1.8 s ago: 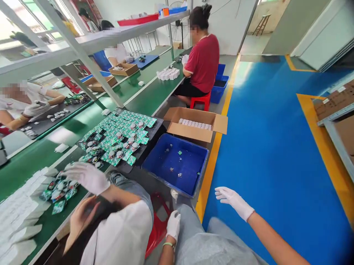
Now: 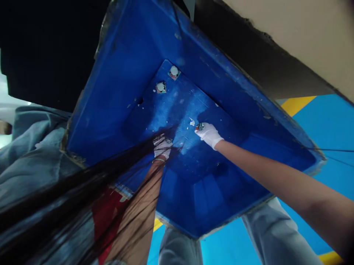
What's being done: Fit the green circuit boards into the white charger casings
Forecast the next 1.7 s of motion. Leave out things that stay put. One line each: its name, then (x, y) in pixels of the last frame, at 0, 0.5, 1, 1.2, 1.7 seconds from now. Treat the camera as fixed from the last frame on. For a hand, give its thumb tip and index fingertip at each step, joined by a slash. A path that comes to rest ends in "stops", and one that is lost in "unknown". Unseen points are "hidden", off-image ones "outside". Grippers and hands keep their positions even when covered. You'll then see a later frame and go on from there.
bunch of green circuit boards: hidden hidden (168, 148) (160, 154) (159, 188)
green circuit board: (200, 127) (185, 142) hidden hidden hidden
right hand: (194, 128)/(196, 128) (181, 149)/(179, 140) (168, 159)/(172, 144) (167, 108)/(164, 91) (178, 96)/(175, 95)

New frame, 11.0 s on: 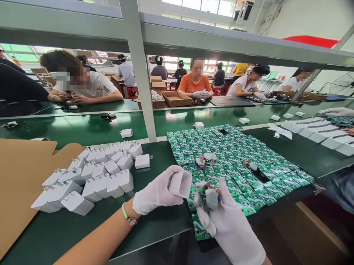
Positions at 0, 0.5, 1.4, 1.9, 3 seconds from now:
white charger casing: (180, 184) (187, 235) outside outside outside
green circuit board: (210, 197) (240, 264) outside outside outside
left hand: (179, 199)/(183, 176) (196, 255)/(186, 199) outside outside outside
right hand: (221, 178)/(195, 192) outside/(215, 213) outside outside unknown

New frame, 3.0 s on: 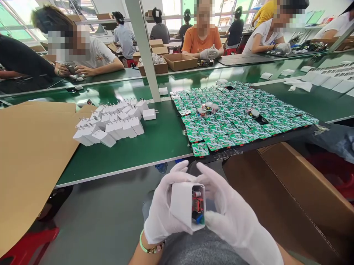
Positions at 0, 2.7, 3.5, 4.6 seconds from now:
white charger casing: hidden hidden (180, 170) (179, 195)
green circuit board: (209, 107) (208, 105) (195, 161) (203, 195)
left hand: (209, 229)/(189, 182) (136, 130)/(141, 115) (189, 176)/(175, 160) (199, 211)/(175, 178)
right hand: (204, 216)/(195, 166) (203, 114)/(206, 107) (191, 153)/(195, 167) (194, 213)/(181, 184)

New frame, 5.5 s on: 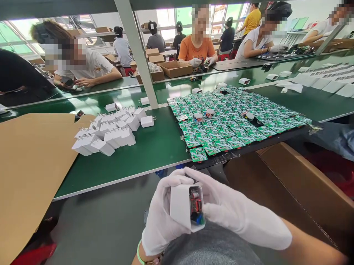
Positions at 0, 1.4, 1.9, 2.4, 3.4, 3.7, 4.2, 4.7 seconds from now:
white charger casing: (185, 206) (173, 97) hidden hidden hidden hidden hidden hidden
white charger casing: (147, 121) (147, 121) (147, 121) (150, 119) (159, 146) (162, 152) (162, 159) (169, 179)
green circuit board: (198, 116) (198, 116) (198, 116) (198, 116) (191, 120) (193, 118) (190, 121) (189, 175)
left hand: (208, 217)/(181, 186) (176, 97)/(174, 94) (172, 94)/(170, 90) (149, 128)/(152, 120) (159, 153)/(160, 142) (167, 160)/(167, 135) (166, 170)/(159, 150) (178, 188)/(169, 164)

